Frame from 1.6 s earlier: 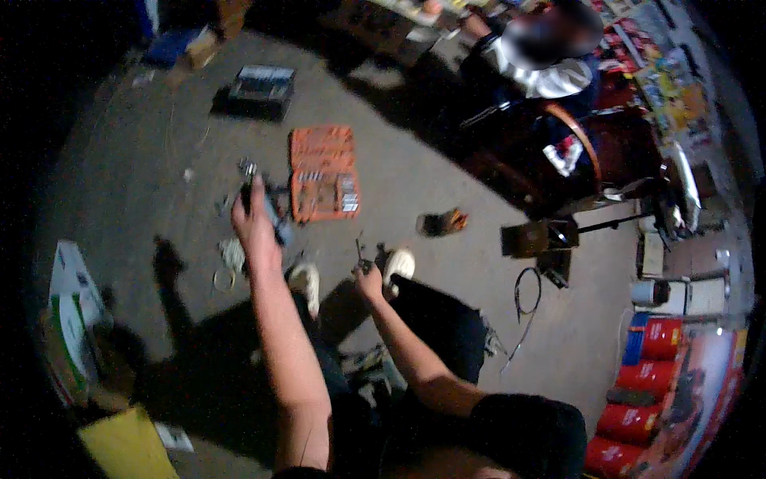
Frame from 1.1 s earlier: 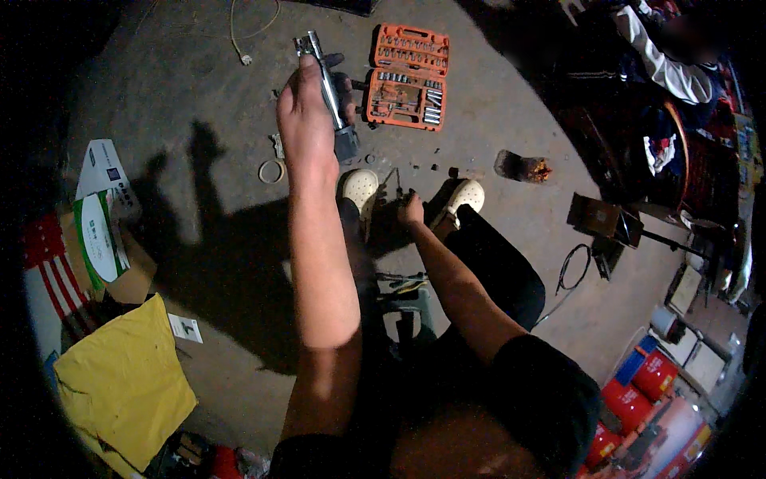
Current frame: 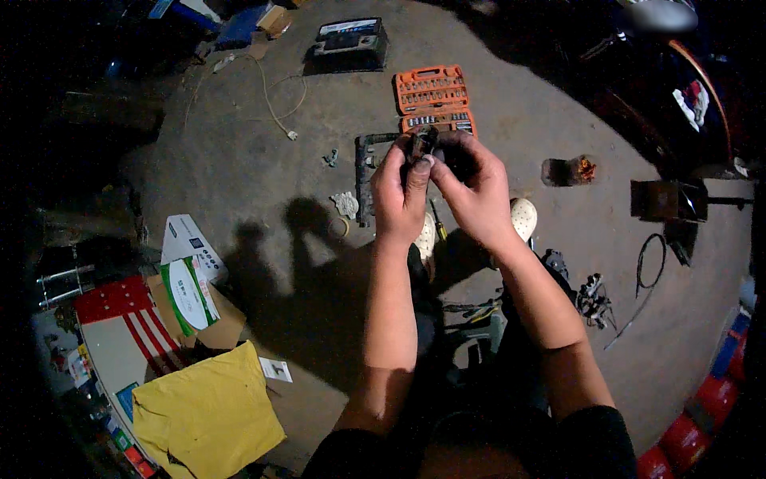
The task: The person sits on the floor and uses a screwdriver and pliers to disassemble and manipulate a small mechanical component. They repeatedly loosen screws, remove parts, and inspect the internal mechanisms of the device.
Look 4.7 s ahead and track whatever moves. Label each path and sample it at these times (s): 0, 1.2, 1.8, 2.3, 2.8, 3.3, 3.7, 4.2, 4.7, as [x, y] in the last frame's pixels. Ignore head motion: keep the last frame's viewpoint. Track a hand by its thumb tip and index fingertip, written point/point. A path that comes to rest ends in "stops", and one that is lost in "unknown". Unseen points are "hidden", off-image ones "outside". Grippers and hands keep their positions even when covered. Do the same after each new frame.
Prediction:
dark metal cylindrical lock assembly: [420, 151] [415, 161] [344, 187] [358, 188] [371, 142] [347, 149] [359, 146] [354, 157] [328, 160]
yellow and black screwdriver: [439, 226] [439, 226] [439, 226] [440, 223] [447, 189] [405, 145] [535, 168] [543, 196] [406, 210]
left hand: [422, 159]/[419, 137] [391, 142]/[419, 128] [320, 167]/[332, 154] [330, 176]/[345, 169] [380, 141]/[374, 133] [365, 143]/[356, 129] [381, 144]/[368, 128] [392, 149]/[375, 139] [350, 141]/[335, 148]
right hand: [429, 159]/[432, 143] [431, 166]/[435, 148] [446, 222]/[456, 221] [438, 244]/[452, 235] [459, 183]/[458, 191] [479, 141]/[465, 134] [482, 185]/[477, 158] [472, 211]/[457, 180] [405, 233]/[393, 200]

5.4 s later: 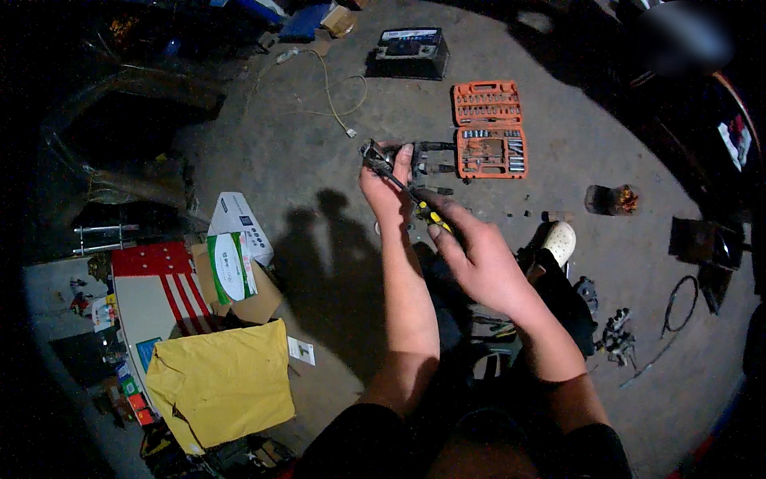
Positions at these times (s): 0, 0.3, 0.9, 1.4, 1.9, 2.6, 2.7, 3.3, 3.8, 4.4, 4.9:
dark metal cylindrical lock assembly: [379, 158] [384, 166] [385, 176] [369, 170] [369, 181] [377, 178] [377, 173] [365, 168] [375, 159] [453, 175] [413, 199]
yellow and black screwdriver: [426, 210] [435, 206] [449, 212] [418, 219] [446, 221] [441, 215] [439, 212] [417, 216] [448, 209] [302, 433] [525, 264]
left hand: [409, 146]/[393, 142] [410, 155]/[400, 141] [409, 161]/[409, 150] [390, 153]/[391, 145] [393, 160]/[394, 151] [398, 161]/[401, 151] [395, 157]/[397, 146] [379, 154]/[373, 144] [400, 154]/[390, 152] [470, 176]/[465, 163] [457, 200]/[440, 197]
right hand: [437, 232]/[432, 200] [454, 228]/[445, 196] [468, 233]/[466, 218] [435, 244]/[433, 208] [465, 240]/[463, 226] [462, 240]/[459, 213] [456, 238]/[454, 212] [434, 244]/[429, 210] [465, 232]/[464, 213] [430, 454]/[410, 430] [539, 292]/[539, 244]

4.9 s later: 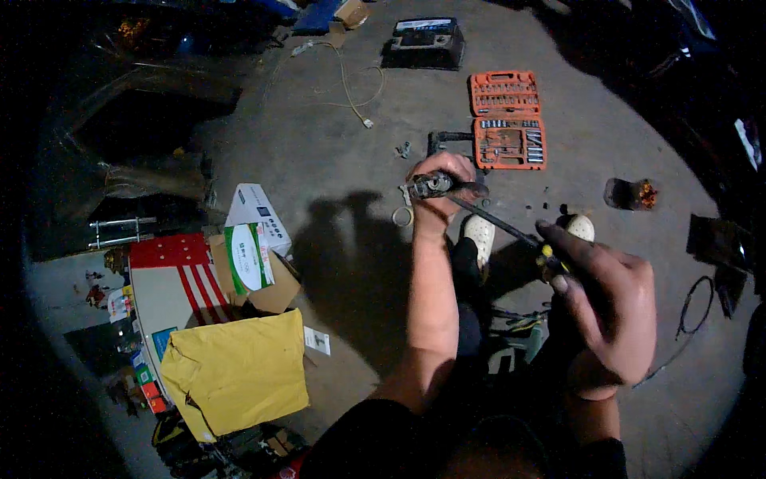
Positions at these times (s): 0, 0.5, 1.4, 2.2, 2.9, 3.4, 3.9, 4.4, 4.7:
dark metal cylindrical lock assembly: [436, 184] [450, 191] [398, 170] [409, 171] [509, 182] [524, 207] [526, 201] [534, 214] [527, 207]
yellow and black screwdriver: [546, 253] [530, 225] [458, 210] [477, 207] [578, 175] [585, 164] [606, 161] [598, 159] [614, 151]
left hand: [479, 187]/[463, 183] [492, 196]/[469, 186] [417, 143]/[408, 164] [415, 142]/[414, 165] [528, 200]/[526, 180] [536, 230]/[522, 219] [547, 227]/[535, 210] [543, 180]/[547, 212] [530, 161]/[552, 193]
right hand: [558, 283]/[560, 233] [549, 249]/[544, 224] [473, 227]/[470, 208] [494, 224]/[484, 198] [571, 176]/[581, 166] [594, 139]/[595, 155] [621, 138]/[619, 155] [607, 137]/[603, 157] [638, 134]/[621, 149]

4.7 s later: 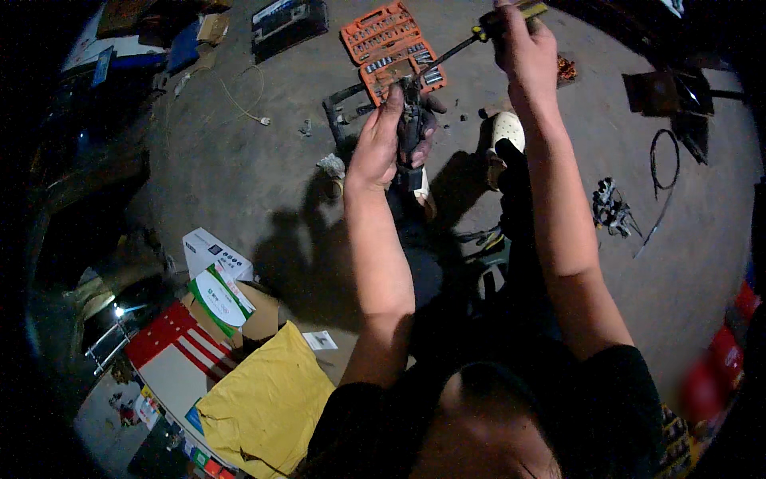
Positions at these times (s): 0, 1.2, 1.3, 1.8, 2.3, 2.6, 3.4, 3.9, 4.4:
dark metal cylindrical lock assembly: [410, 129] [308, 131] [306, 129] [313, 128] [324, 121] [303, 136] [304, 128] [301, 132] [311, 129]
yellow and black screwdriver: [483, 31] [375, 135] [363, 131] [359, 142] [357, 141] [355, 155] [340, 142] [342, 150] [339, 136]
left hand: [389, 84]/[435, 103] [258, 129]/[290, 104] [256, 130]/[290, 105] [263, 125]/[298, 104] [276, 115]/[317, 90] [258, 140]/[286, 109] [265, 127]/[306, 107] [265, 132]/[292, 116] [274, 127]/[304, 113]
right hand: [504, 3]/[492, 27] [395, 145]/[379, 122] [391, 147]/[369, 125] [385, 154]/[349, 132] [371, 154]/[341, 127] [385, 169]/[354, 145] [380, 159]/[342, 138] [369, 168]/[345, 140] [383, 155]/[345, 133]

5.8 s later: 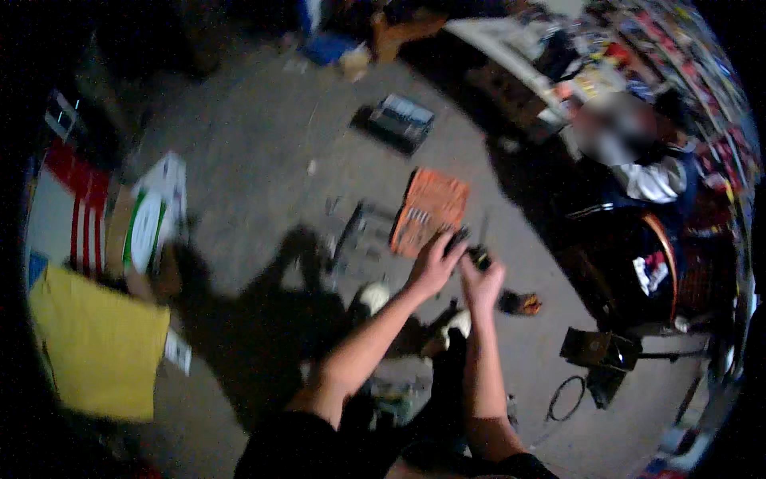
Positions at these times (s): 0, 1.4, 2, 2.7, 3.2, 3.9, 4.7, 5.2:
dark metal cylindrical lock assembly: [455, 243] [435, 247] [442, 250] [447, 251] [443, 258] [412, 250] [385, 225] [381, 223]
yellow and black screwdriver: [481, 253] [453, 247] [461, 256] [468, 255] [477, 265] [454, 257] [429, 257] [421, 258]
left hand: [463, 245]/[458, 237] [432, 234]/[433, 231] [437, 240]/[441, 236] [457, 246]/[457, 247] [444, 258]/[442, 254] [412, 217]/[425, 228] [375, 195]/[387, 199] [371, 192]/[382, 196]
right hand: [464, 256]/[469, 256] [441, 251]/[452, 250] [448, 258]/[454, 253] [454, 262]/[463, 263] [460, 271]/[461, 273] [440, 264]/[444, 259] [432, 270]/[438, 257] [422, 269]/[427, 257]

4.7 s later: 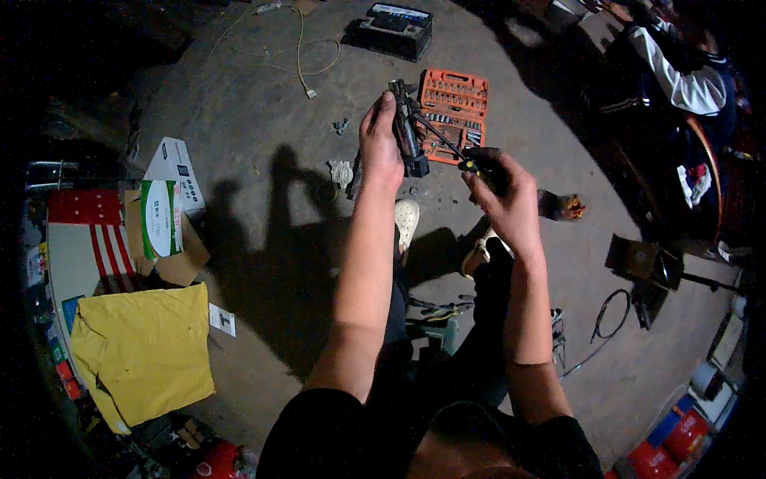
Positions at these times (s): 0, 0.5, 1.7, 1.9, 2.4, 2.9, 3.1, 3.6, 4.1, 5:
dark metal cylindrical lock assembly: [407, 128] [401, 127] [401, 131] [400, 134] [400, 132] [396, 133] [372, 115] [385, 120] stops
yellow and black screwdriver: [467, 162] [457, 163] [440, 168] [434, 168] [427, 165] [422, 175] [404, 166] [416, 176] [416, 165] [418, 169]
left hand: [388, 96]/[404, 98] [382, 93]/[397, 95] [376, 101]/[395, 98] [373, 103]/[393, 96] [373, 100]/[397, 91] [365, 102]/[385, 104] [358, 96]/[368, 105] [353, 105]/[388, 111] [360, 104]/[397, 115] [361, 100]/[389, 108]
right hand: [472, 177]/[477, 161] [460, 176]/[464, 161] [443, 179]/[445, 163] [439, 179]/[442, 163] [432, 182]/[437, 157] [421, 185]/[428, 161] [409, 179]/[410, 159] [410, 179]/[411, 161] [420, 184]/[419, 154] [427, 175]/[415, 160]

